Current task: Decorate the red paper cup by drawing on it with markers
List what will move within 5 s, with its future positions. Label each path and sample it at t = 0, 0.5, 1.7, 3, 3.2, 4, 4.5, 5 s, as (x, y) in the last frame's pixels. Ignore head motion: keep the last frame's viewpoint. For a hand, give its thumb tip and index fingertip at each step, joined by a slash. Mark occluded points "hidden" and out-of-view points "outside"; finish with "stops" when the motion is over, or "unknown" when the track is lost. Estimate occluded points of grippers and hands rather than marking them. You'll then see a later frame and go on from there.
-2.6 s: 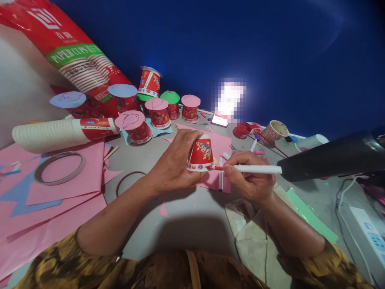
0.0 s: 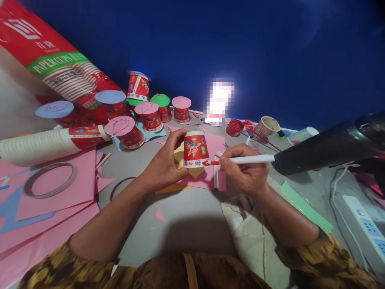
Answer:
white marker with red tip: (239, 160) (242, 155) (227, 156) (234, 164) (230, 168) (226, 172) stops
right hand: (221, 159)/(220, 164) (224, 153)/(224, 158) (211, 156)/(212, 151) (214, 162)/(212, 164) (210, 165)/(208, 169) (208, 169)/(204, 171) (209, 167)/(207, 171) (209, 167)/(209, 172)

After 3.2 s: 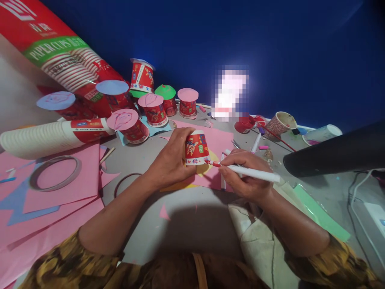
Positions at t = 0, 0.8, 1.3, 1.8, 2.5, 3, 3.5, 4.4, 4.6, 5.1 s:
white marker with red tip: (243, 170) (238, 174) (239, 172) (238, 171) (241, 171) (240, 171) (241, 171) (253, 152) (249, 157) (246, 157)
right hand: (220, 166)/(218, 169) (217, 170)/(213, 172) (218, 168)/(216, 172) (219, 167)/(218, 173) (219, 167)/(218, 173) (219, 167)/(218, 173) (219, 167)/(218, 173) (232, 150)/(231, 152) (228, 156)/(228, 157) (226, 156)/(226, 159)

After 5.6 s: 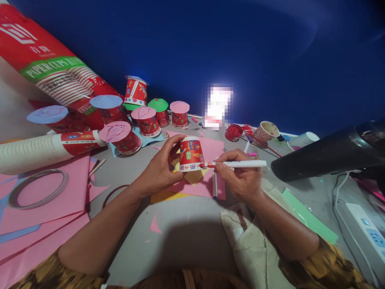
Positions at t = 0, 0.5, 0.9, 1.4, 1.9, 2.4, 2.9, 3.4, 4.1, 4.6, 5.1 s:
white marker with red tip: (234, 164) (235, 163) (236, 163) (234, 165) (233, 165) (236, 164) (237, 163) (236, 163) (236, 162) (235, 163) (240, 156)
right hand: (216, 163)/(216, 166) (217, 163)/(217, 165) (217, 163)/(218, 165) (215, 165)/(215, 167) (215, 164)/(216, 168) (217, 164)/(219, 167) (218, 162)/(220, 166) (218, 161)/(219, 166) (218, 162)/(218, 166) (217, 162)/(218, 167) (223, 154)/(224, 159)

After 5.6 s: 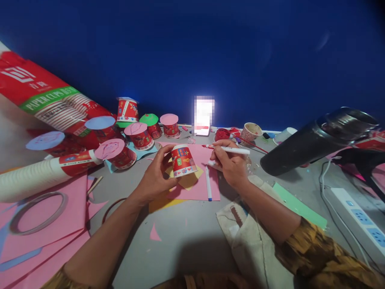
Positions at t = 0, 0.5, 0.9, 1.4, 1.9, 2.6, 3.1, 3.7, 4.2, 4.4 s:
red patterned paper cup: (183, 161) (181, 160) (183, 163) (184, 159) (179, 153) (169, 148) (168, 149) (177, 158) (188, 164) (188, 167)
white marker with red tip: (226, 149) (208, 166) (208, 166) (209, 163) (209, 155) (238, 139) (235, 141) (225, 142) (207, 155) (203, 153)
left hand: (183, 178)/(176, 148) (182, 176)/(174, 147) (186, 175)/(175, 147) (186, 176)/(174, 145) (178, 169)/(165, 140) (160, 151)/(171, 149) (152, 150)/(173, 156) (175, 172)/(178, 154) (191, 186)/(183, 149) (189, 187)/(185, 146)
right hand: (214, 146)/(214, 147) (200, 167)/(196, 161) (202, 169)/(195, 162) (203, 165)/(199, 156) (208, 159)/(201, 148) (232, 135)/(231, 133) (228, 138)/(227, 139) (213, 148)/(213, 138) (194, 181)/(194, 145) (194, 180)/(189, 152)

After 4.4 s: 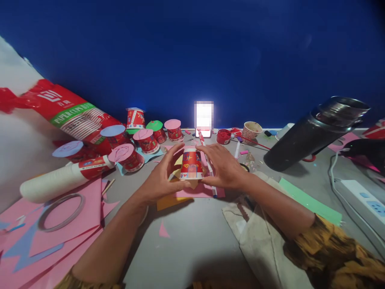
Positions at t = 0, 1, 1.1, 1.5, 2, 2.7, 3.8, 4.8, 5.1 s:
red patterned paper cup: (191, 164) (181, 173) stops
white marker with red tip: (205, 151) (215, 188) (215, 191) (212, 194) stops
left hand: (194, 182)/(188, 145) (191, 188)/(184, 160) (190, 189)/(184, 160) (188, 189)/(185, 159) (187, 189)/(185, 159) (183, 187)/(184, 159) stops
right hand: (198, 177)/(192, 150) (202, 190)/(198, 187) (201, 191)/(196, 190) (201, 192)/(193, 192) (200, 191)/(196, 193) stops

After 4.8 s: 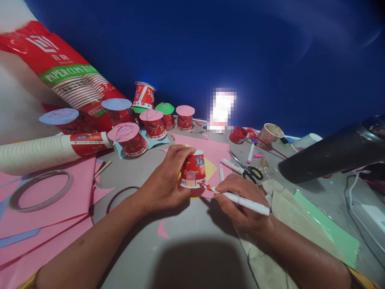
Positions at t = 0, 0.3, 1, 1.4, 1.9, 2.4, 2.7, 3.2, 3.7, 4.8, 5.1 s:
red patterned paper cup: (194, 169) (194, 169) (193, 169) (194, 169) (193, 166) (189, 161) (187, 161) (190, 158) (189, 156) stops
white marker with red tip: (235, 198) (234, 200) (235, 198) (235, 199) (238, 194) (233, 172) (235, 173) (233, 177) (242, 170) (257, 145) (254, 147)
left hand: (193, 184)/(199, 152) (191, 184)/(199, 153) (194, 183)/(199, 152) (192, 184)/(199, 152) (191, 179)/(198, 149) (184, 175)/(190, 144) (182, 176)/(188, 144) (185, 176)/(184, 142) (183, 171)/(181, 139) (190, 166)/(180, 138) (190, 166)/(180, 138)
right hand: (218, 192)/(215, 196) (217, 195)/(213, 197) (218, 192)/(215, 195) (217, 194)/(214, 197) (220, 189)/(219, 194) (224, 171)/(222, 173) (229, 169)/(226, 175) (225, 171)/(224, 180) (231, 163)/(228, 172) (256, 149)/(252, 144) (258, 152)/(252, 148)

